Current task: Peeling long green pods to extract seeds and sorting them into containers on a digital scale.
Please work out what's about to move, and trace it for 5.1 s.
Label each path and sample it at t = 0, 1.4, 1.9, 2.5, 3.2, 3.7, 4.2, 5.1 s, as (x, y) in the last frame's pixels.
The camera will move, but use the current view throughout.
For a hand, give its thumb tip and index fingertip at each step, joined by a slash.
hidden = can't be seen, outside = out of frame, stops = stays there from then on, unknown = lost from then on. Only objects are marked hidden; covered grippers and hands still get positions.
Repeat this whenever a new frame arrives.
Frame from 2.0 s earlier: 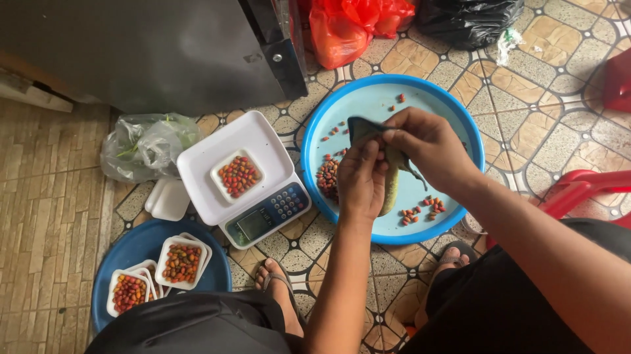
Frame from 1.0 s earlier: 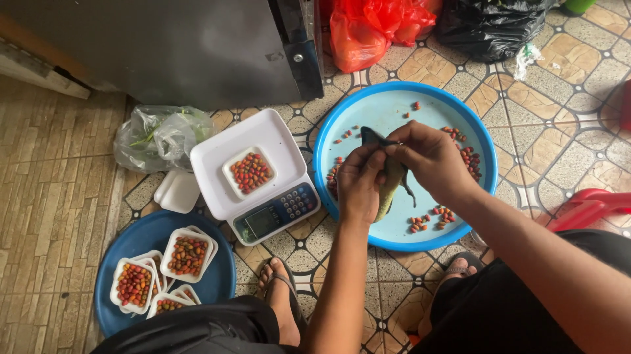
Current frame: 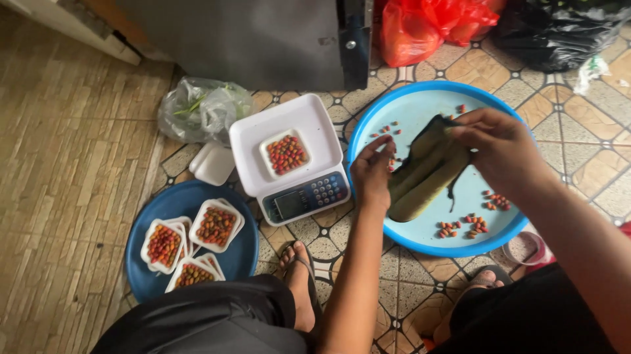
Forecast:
long green pod: (430, 169) (453, 156) (453, 154) (428, 163) (423, 173) (429, 174) (425, 178) (422, 184)
left hand: (390, 142)/(386, 136) (280, 163)/(282, 160) (290, 152)/(295, 150) (408, 149)/(413, 141) (403, 163)/(406, 145) (412, 159)/(414, 151) stops
right hand: (454, 132)/(460, 128) (496, 117)/(502, 112) (500, 111)/(505, 107) (439, 143)/(442, 137) (430, 150)/(426, 142) (431, 149)/(419, 143) (424, 154)/(418, 145) (421, 152)/(417, 146)

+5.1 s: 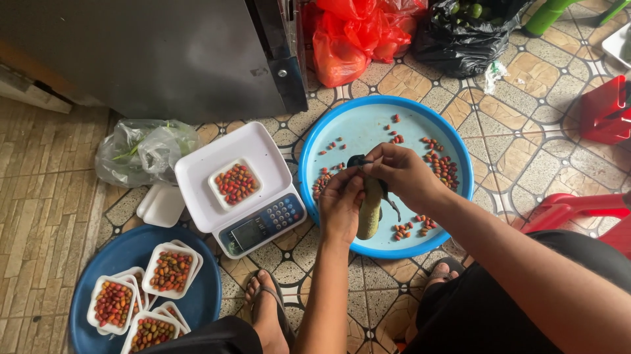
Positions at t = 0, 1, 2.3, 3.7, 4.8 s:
long green pod: (372, 200) (376, 193) (397, 176) (375, 190) (382, 185)
left hand: (359, 178)/(357, 168) (371, 176)/(366, 167) (224, 200)/(228, 194) (370, 171)/(373, 166) (377, 172)/(373, 163)
right hand: (364, 170)/(359, 166) (367, 166)/(362, 161) (425, 135)/(427, 131) (367, 172)/(365, 165) (375, 160)/(368, 155)

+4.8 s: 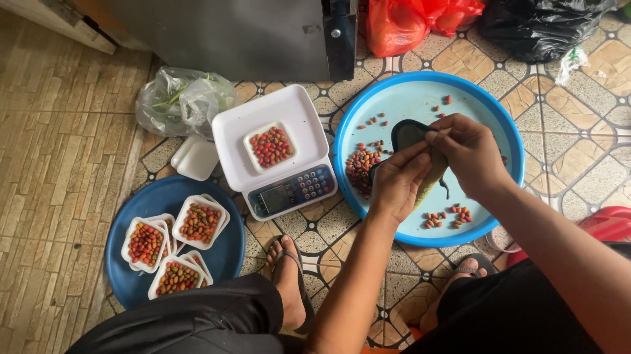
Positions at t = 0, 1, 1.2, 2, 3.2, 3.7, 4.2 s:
long green pod: (432, 167) (439, 153) (446, 152) (440, 152) (431, 157) (424, 169) (426, 174)
left hand: (429, 152)/(426, 142) (286, 160)/(285, 158) (277, 161)/(275, 158) (282, 157)/(285, 152) (396, 142)/(393, 131) (421, 149)/(418, 146) (419, 150)/(419, 143)
right hand: (429, 138)/(422, 133) (472, 112)/(478, 108) (479, 111)/(484, 107) (477, 112)/(482, 111) (457, 123)/(461, 121) (425, 148)/(423, 140) (437, 142)/(429, 137)

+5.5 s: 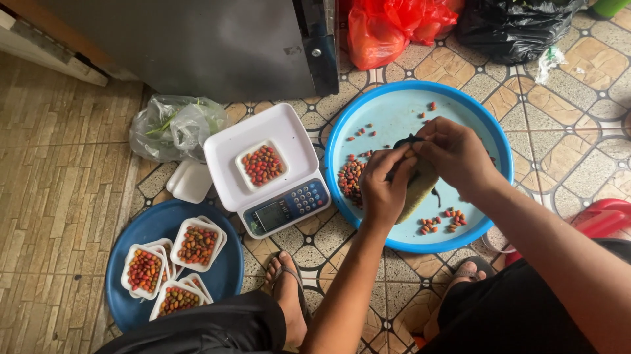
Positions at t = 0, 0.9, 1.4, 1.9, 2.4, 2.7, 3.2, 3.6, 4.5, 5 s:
long green pod: (420, 183) (488, 113) (482, 119) (487, 118) (456, 135) (430, 158) (431, 176) (433, 166) (428, 172) (426, 167)
left hand: (411, 156)/(409, 146) (385, 204)/(384, 196) (414, 235)/(418, 230) (397, 213)/(397, 208) (390, 166)/(392, 158) (396, 148)/(398, 138) (431, 154)/(428, 150) (423, 154)/(427, 150) (414, 143)/(419, 152) (415, 158)/(413, 157)
right hand: (419, 147)/(412, 142) (522, 78)/(533, 70) (515, 76)/(520, 72) (514, 78)/(517, 73) (483, 103)/(490, 101) (448, 135)/(443, 124) (441, 139)/(432, 131) (428, 140)/(422, 131) (420, 146)/(417, 138) (435, 132)/(441, 127)

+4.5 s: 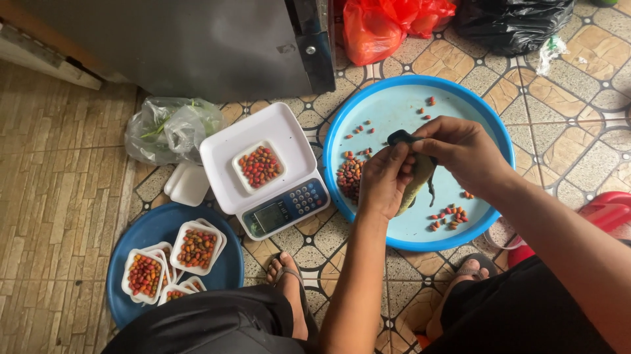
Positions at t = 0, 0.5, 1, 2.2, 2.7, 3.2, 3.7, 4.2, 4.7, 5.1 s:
long green pod: (420, 173) (418, 168) (433, 155) (426, 155) (405, 171) (403, 184) (395, 181) (403, 178) (398, 179) (396, 181)
left hand: (405, 143)/(410, 152) (406, 159)/(405, 157) (257, 167)/(254, 169) (343, 144)/(353, 147) (395, 158)/(395, 146) (399, 157)/(398, 148) (393, 158)/(392, 152) (390, 164)/(391, 149) (392, 159)/(387, 149) (390, 157)/(384, 151)
right hand: (410, 147)/(407, 138) (426, 131)/(432, 126) (464, 116)/(471, 110) (454, 115)/(460, 111) (400, 155)/(401, 148) (404, 146)/(400, 142) (396, 155)/(395, 152) stops

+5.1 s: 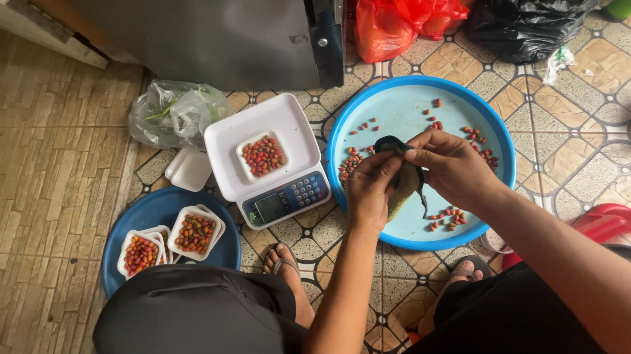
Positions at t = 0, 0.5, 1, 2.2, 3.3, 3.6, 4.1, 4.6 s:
long green pod: (404, 181) (412, 176) (422, 153) (421, 150) (408, 176) (404, 184) (406, 174) (402, 176)
left hand: (400, 157)/(395, 150) (402, 162)/(401, 151) (266, 173)/(264, 170) (264, 168)/(262, 161) (399, 162)/(401, 150) (395, 156)/(395, 148) stops
right hand: (407, 153)/(406, 148) (415, 147)/(417, 145) (455, 113)/(459, 111) (458, 107)/(463, 105) (406, 151)/(407, 146) (404, 150)/(403, 147) (401, 152)/(400, 148) (399, 150)/(398, 146)

